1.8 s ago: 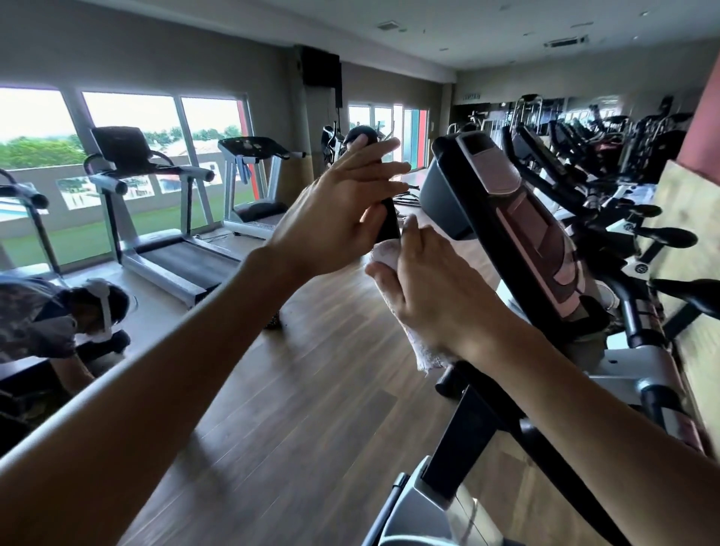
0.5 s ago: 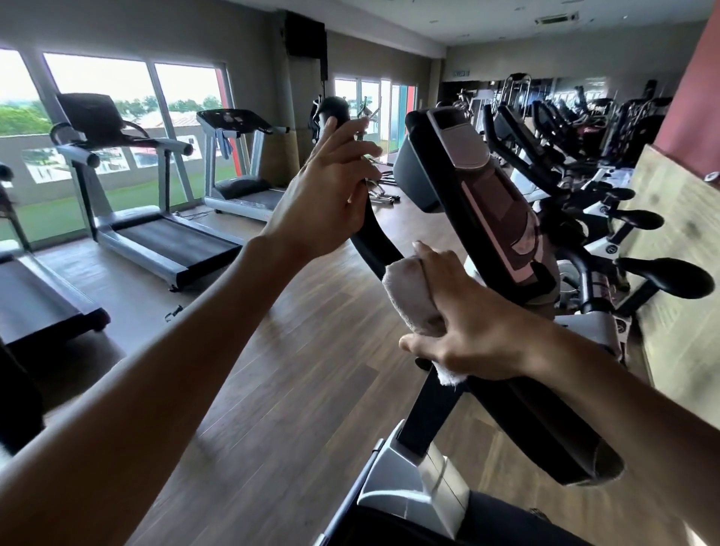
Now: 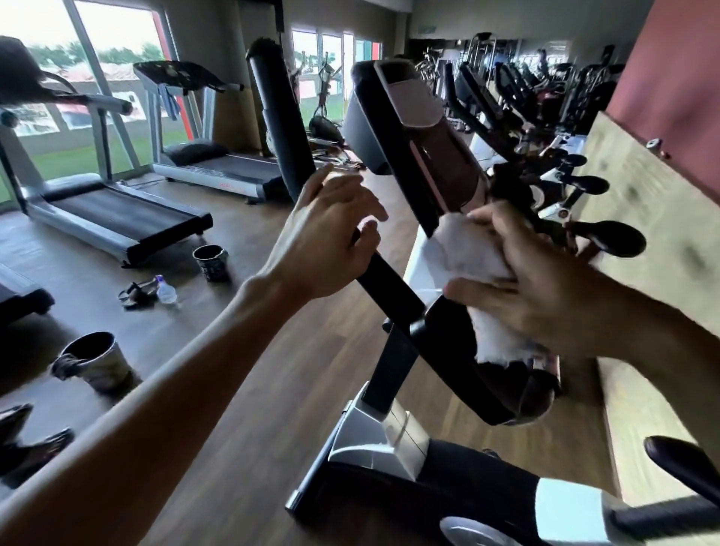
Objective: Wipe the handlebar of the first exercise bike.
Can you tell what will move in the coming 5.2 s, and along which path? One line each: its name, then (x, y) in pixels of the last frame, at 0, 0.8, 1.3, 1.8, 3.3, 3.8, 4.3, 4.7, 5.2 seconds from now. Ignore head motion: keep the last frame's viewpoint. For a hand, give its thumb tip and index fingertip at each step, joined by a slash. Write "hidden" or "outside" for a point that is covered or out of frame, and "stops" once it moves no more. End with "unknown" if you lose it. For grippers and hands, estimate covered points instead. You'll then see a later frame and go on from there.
small white cleaning cloth: (477, 276) (414, 310) (449, 337) (424, 310) (542, 411) (517, 415) (531, 416) (627, 353) (531, 371)
left hand: (366, 220)/(378, 219) (373, 225)/(372, 240) (371, 225)/(374, 231) (368, 224)/(373, 232) (444, 254)/(431, 265) (455, 269)/(441, 288) (459, 269)/(442, 296) (452, 273)/(438, 294) (461, 294)/(417, 286)
right hand: (438, 289)/(453, 239) (413, 306)/(406, 241) (449, 331)/(423, 283) (432, 307)/(422, 293) (532, 462)/(504, 336) (496, 463)/(510, 345) (535, 435)/(529, 367) (607, 379)/(597, 317) (538, 413)/(505, 367)

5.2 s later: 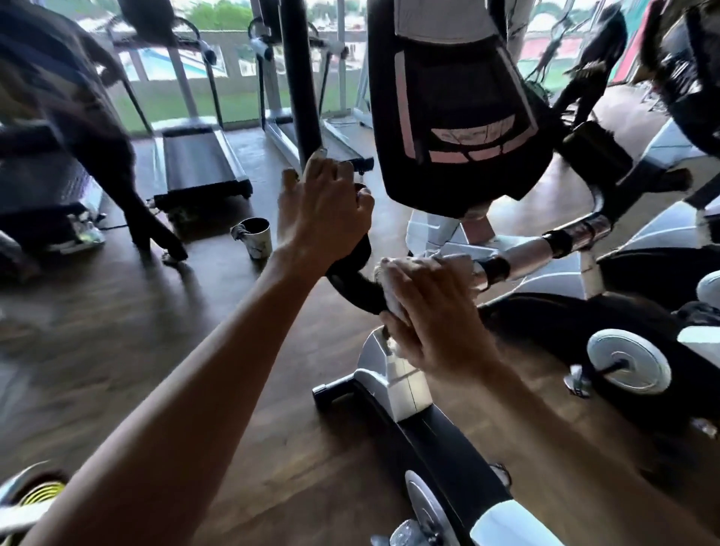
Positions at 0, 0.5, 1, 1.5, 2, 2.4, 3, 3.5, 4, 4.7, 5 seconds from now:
small white cleaning cloth: (405, 284) (411, 281) (450, 272) (445, 268) (420, 276) (404, 279) (403, 283) (433, 263) (142, 336) (153, 234) (194, 187)
left hand: (358, 185)/(338, 173) (363, 195)/(336, 167) (368, 187)/(336, 165) (372, 187)/(334, 173) (367, 192)/(334, 173) (367, 202)/(333, 167) (369, 201)/(334, 151) (343, 276)/(322, 219) (80, 343)/(84, 341) (136, 233)/(135, 240) (180, 192)/(178, 199)
right hand: (384, 311)/(387, 271) (411, 288)/(402, 264) (457, 259)/(441, 246) (434, 266)/(425, 258) (416, 274)/(412, 277) (402, 294)/(397, 278) (398, 297)/(387, 272) (446, 227)/(429, 244) (130, 308)/(143, 320) (145, 213)/(157, 223) (189, 173)/(199, 184)

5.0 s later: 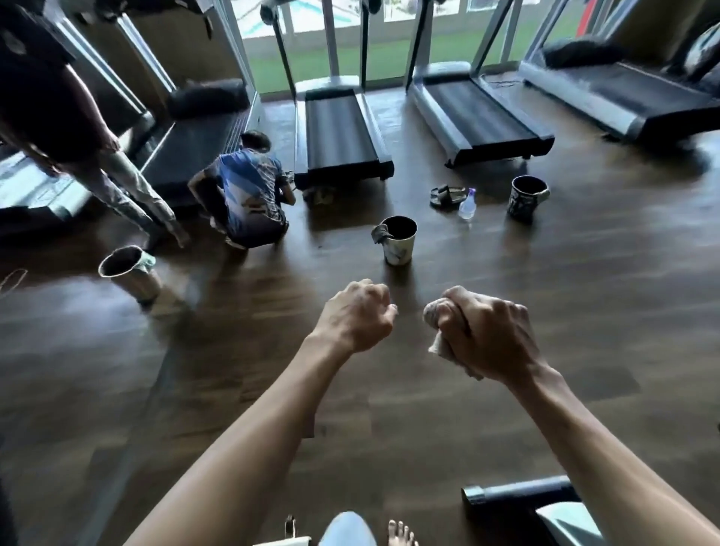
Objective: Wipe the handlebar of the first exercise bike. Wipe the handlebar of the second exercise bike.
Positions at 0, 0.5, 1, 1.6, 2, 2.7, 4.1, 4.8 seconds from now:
small white cleaning cloth: (443, 329) (560, 207) outside outside outside hidden hidden hidden
left hand: (395, 303)/(386, 306) (522, 202)/(513, 207) outside/(712, 198) outside outside unknown
right hand: (444, 306)/(444, 310) (569, 192)/(571, 199) outside outside outside unknown

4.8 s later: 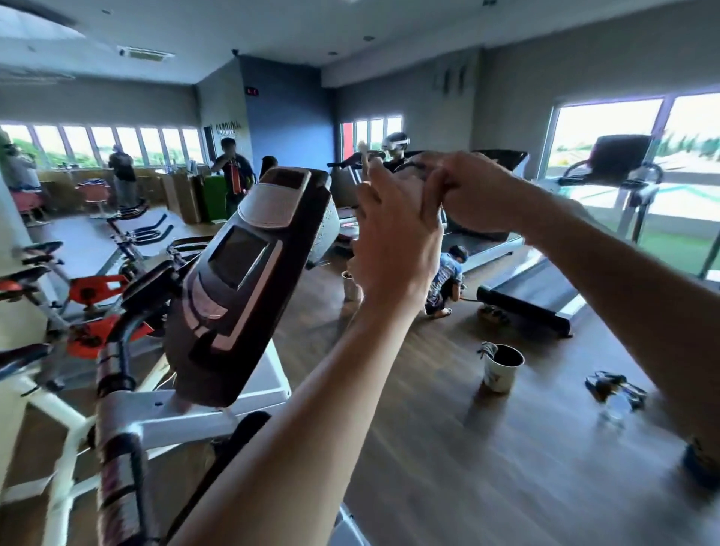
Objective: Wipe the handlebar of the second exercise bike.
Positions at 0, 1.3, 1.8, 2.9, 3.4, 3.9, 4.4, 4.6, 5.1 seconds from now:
small white cleaning cloth: (407, 194) (411, 214) (408, 219) (404, 244) (399, 249) (387, 250) (418, 226) (414, 229) (412, 230)
left hand: (437, 167)/(380, 164) (431, 202)/(375, 185) (432, 200)/(380, 188) (429, 228)/(375, 213) (426, 228)/(379, 230) (410, 197)/(370, 202) (435, 192)/(397, 190) (428, 194)/(396, 196) (420, 193)/(406, 198)
right hand: (451, 190)/(407, 182) (450, 181)/(400, 159) (452, 183)/(401, 159) (446, 190)/(405, 169) (448, 193)/(405, 161) (431, 174)/(391, 167) (413, 176)/(386, 163) (411, 172)/(392, 165) (413, 173)/(404, 164)

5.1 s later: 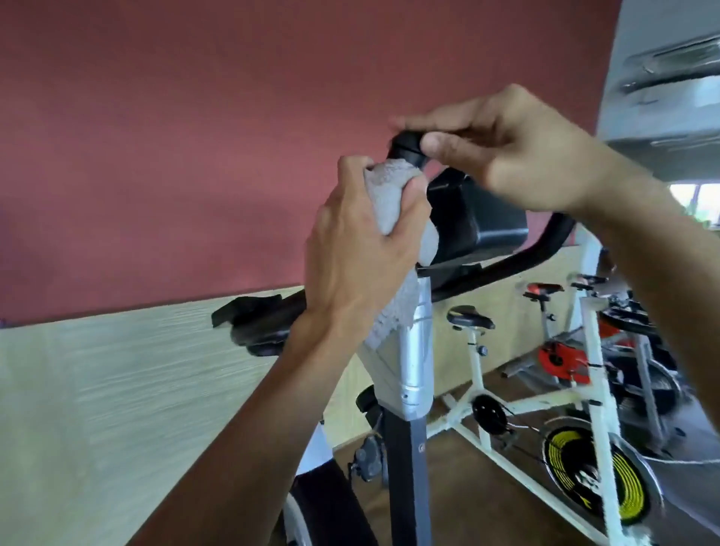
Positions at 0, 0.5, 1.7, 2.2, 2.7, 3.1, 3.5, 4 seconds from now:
small white cleaning cloth: (394, 225) (397, 226) (404, 209) (403, 219) (400, 231) (387, 256) (378, 277) (335, 310)
left hand: (421, 174)/(378, 175) (435, 200)/(355, 152) (441, 171)/(367, 98) (433, 197)/(361, 134) (435, 202)/(361, 138) (422, 231)/(353, 171) (408, 249)/(347, 186) (363, 300)/(342, 273)
right hand: (425, 143)/(396, 132) (420, 132)/(389, 141) (431, 145)/(390, 138) (423, 142)/(403, 122) (417, 139)/(403, 125) (425, 137)/(411, 121) (443, 155)/(399, 140) (414, 233)/(369, 228)

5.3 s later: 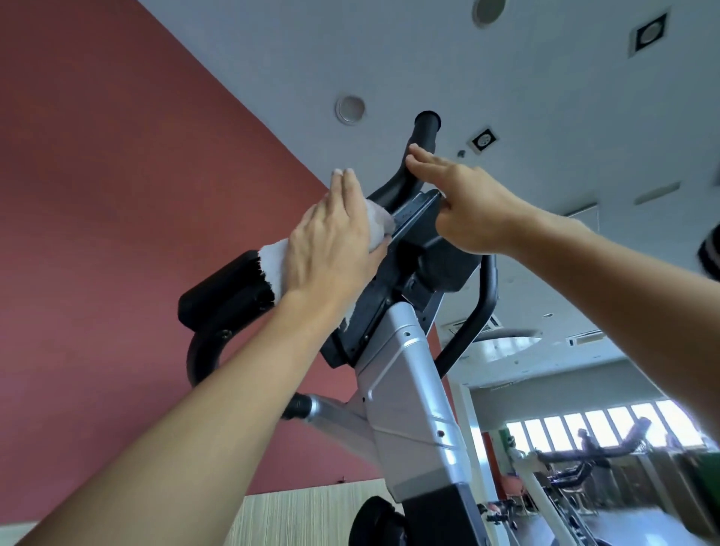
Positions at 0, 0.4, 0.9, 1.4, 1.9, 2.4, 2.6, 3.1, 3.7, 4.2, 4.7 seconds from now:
small white cleaning cloth: (328, 257) (311, 275) (278, 296) (258, 317) (223, 343) (205, 373) (214, 375) (220, 382) (229, 403) (224, 323) (219, 322)
left hand: (382, 232)/(342, 163) (364, 255)/(328, 185) (350, 272)/(300, 200) (320, 271)/(276, 215) (288, 293)/(232, 236) (251, 316)/(187, 275) (244, 326)/(169, 298) (228, 342)/(158, 327) (229, 367)/(174, 361) (247, 280)/(204, 244) (243, 283)/(215, 269)
right hand: (459, 209)/(414, 152) (441, 229)/(396, 174) (412, 233)/(383, 187) (384, 275)/(357, 205) (368, 292)/(357, 205) (302, 278)/(303, 230) (289, 286)/(296, 234) (296, 283)/(295, 236) (304, 285)/(287, 243) (314, 272)/(286, 231) (281, 294)/(277, 282)

